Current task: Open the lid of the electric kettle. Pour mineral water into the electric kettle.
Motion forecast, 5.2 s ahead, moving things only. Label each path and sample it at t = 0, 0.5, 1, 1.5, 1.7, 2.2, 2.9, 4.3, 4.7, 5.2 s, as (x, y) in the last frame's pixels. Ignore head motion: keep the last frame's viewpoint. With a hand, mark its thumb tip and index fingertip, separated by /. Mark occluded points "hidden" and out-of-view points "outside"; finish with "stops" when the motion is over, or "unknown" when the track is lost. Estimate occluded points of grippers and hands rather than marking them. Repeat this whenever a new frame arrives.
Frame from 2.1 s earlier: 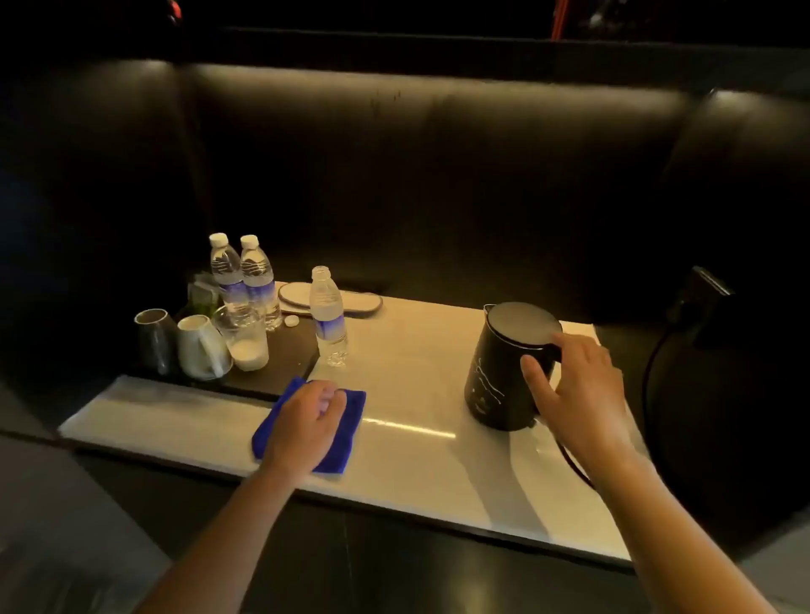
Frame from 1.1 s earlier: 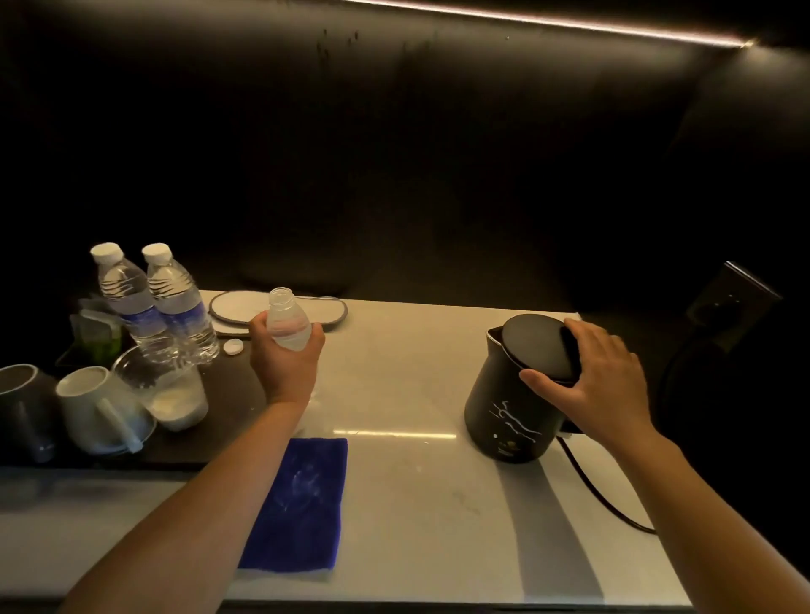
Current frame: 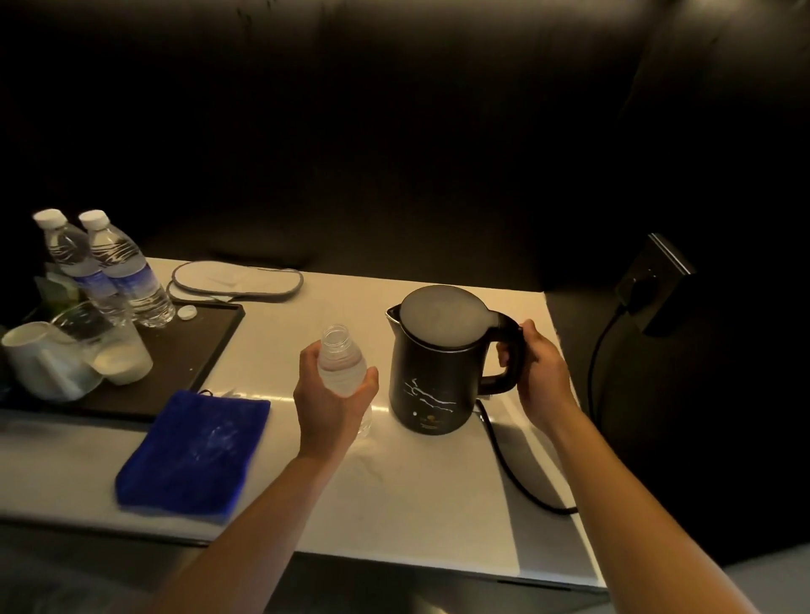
uncapped clear water bottle with blue label: (344, 381) (343, 380) (343, 375) (345, 326) (349, 323) (344, 309) (335, 293) (341, 289) (339, 292) (339, 305)
left hand: (378, 370)/(335, 341) (375, 370)/(319, 342) (375, 363)/(323, 339) (376, 329)/(349, 286) (391, 329)/(383, 284) (390, 330)/(392, 287) (385, 319)/(389, 271) (389, 318)/(393, 274) (387, 319)/(391, 277) (387, 322)/(388, 284)
right hand: (526, 321)/(500, 343) (520, 316)/(499, 334) (473, 315)/(486, 277) (505, 285)/(487, 278) (521, 291)/(487, 278) (521, 293)/(499, 267) (522, 292)/(499, 269) (519, 290)/(495, 272) (510, 292)/(501, 267) (511, 290)/(498, 268)

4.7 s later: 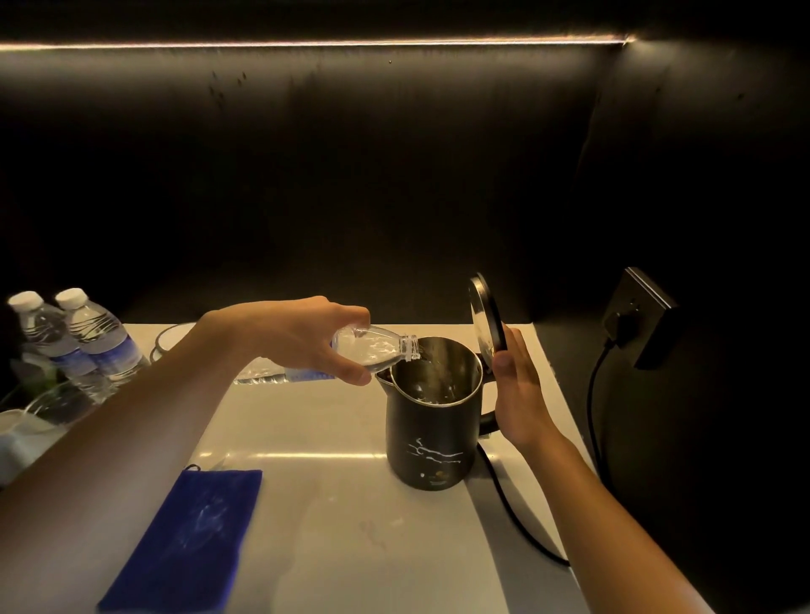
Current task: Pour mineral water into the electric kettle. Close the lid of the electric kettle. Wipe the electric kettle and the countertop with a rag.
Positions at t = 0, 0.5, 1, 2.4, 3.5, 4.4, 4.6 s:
uncapped clear water bottle with blue label: (324, 354) (324, 368) (309, 360) (285, 372) stops
blue rag: (187, 539) (187, 539) (187, 539) (187, 539) (139, 552) (249, 507) (291, 454)
left hand: (374, 380)/(376, 332) (374, 383)/(374, 340) (339, 346)/(326, 320) (400, 401)/(390, 366) (253, 466)/(244, 451) (275, 466)/(295, 472) (359, 409)/(366, 385)
right hand: (495, 344)/(484, 316) (496, 343)/(482, 317) (494, 347)/(483, 317) (482, 329)/(473, 300) (408, 382)/(441, 335) (410, 377)/(452, 339) (411, 376)/(452, 338)

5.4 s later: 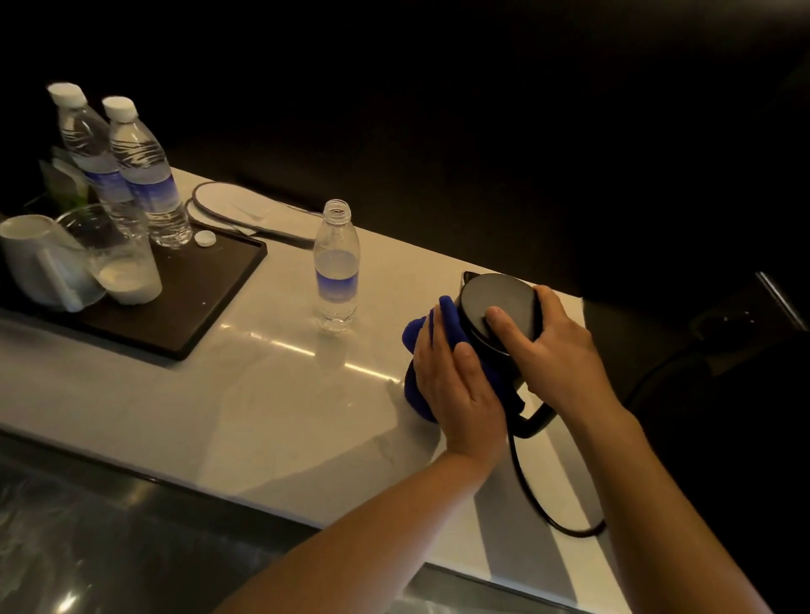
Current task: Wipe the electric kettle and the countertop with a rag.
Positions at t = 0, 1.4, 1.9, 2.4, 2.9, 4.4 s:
black electric kettle: (487, 352) (473, 356) (476, 349) (477, 354) (470, 352) (476, 363)
blue rag: (443, 367) (424, 335) (410, 380) (418, 344) (424, 326) (199, 387)
left hand: (459, 345)/(444, 308) (467, 299)/(473, 321) (436, 355)/(432, 336) (433, 323)/(453, 325) (467, 298)/(477, 323) (269, 375)/(275, 334)
right hand: (491, 312)/(525, 287) (503, 306)/(518, 272) (505, 302)/(525, 275) (511, 306)/(534, 275) (510, 304)/(533, 275) (526, 301)/(524, 275)

